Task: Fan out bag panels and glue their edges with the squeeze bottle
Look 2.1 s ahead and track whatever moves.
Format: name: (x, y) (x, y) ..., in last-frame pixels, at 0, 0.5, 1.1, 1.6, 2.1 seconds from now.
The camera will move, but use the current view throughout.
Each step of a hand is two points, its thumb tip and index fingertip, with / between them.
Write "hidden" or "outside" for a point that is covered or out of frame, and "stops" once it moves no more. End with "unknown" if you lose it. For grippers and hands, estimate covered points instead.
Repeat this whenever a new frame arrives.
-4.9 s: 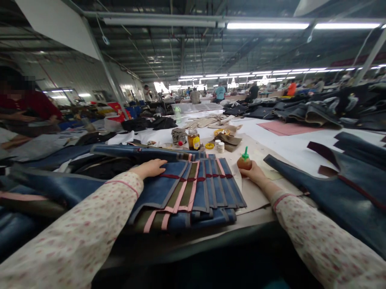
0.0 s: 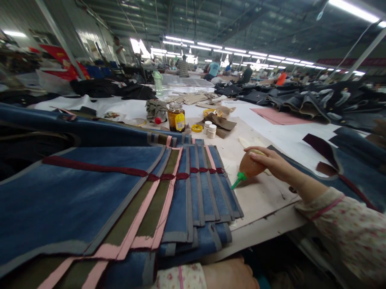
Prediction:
amber glue squeeze bottle with green nozzle: (251, 165) (257, 176) (262, 179) (261, 181) (261, 182)
right hand: (247, 152)/(243, 151) (255, 163)/(248, 160) (264, 172)/(255, 165) (262, 173)/(255, 164) (264, 175)/(256, 167)

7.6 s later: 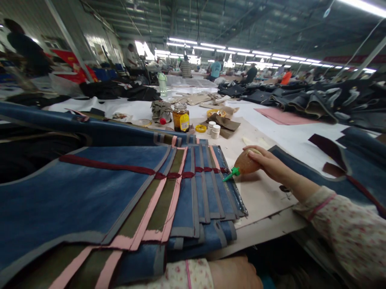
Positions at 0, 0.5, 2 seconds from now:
amber glue squeeze bottle with green nozzle: (247, 162) (253, 172) (256, 182)
right hand: (248, 153)/(243, 152) (255, 163)/(249, 159) (258, 174)/(249, 167)

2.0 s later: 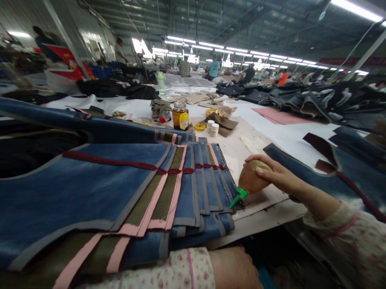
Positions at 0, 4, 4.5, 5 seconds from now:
amber glue squeeze bottle with green nozzle: (252, 177) (229, 147) (230, 146) (232, 148)
right hand: (254, 170)/(246, 163) (223, 136)/(224, 139) (227, 135)/(227, 138) (230, 138)/(229, 139)

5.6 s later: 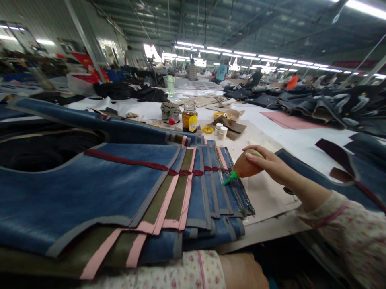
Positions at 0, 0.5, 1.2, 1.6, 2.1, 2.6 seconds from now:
amber glue squeeze bottle with green nozzle: (247, 165) (254, 181) (256, 175) (252, 179) (251, 176) (244, 160)
right hand: (245, 155)/(243, 152) (252, 168)/(245, 165) (258, 166)/(253, 161) (253, 170)/(249, 163) (252, 169)/(247, 160) (245, 156)/(244, 148)

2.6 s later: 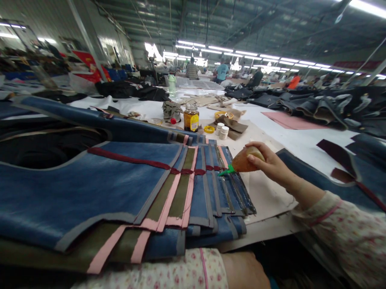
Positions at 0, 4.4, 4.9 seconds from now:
amber glue squeeze bottle with green nozzle: (246, 160) (236, 154) (238, 159)
right hand: (247, 156)/(245, 148) (234, 143)/(233, 142) (239, 149)/(237, 148)

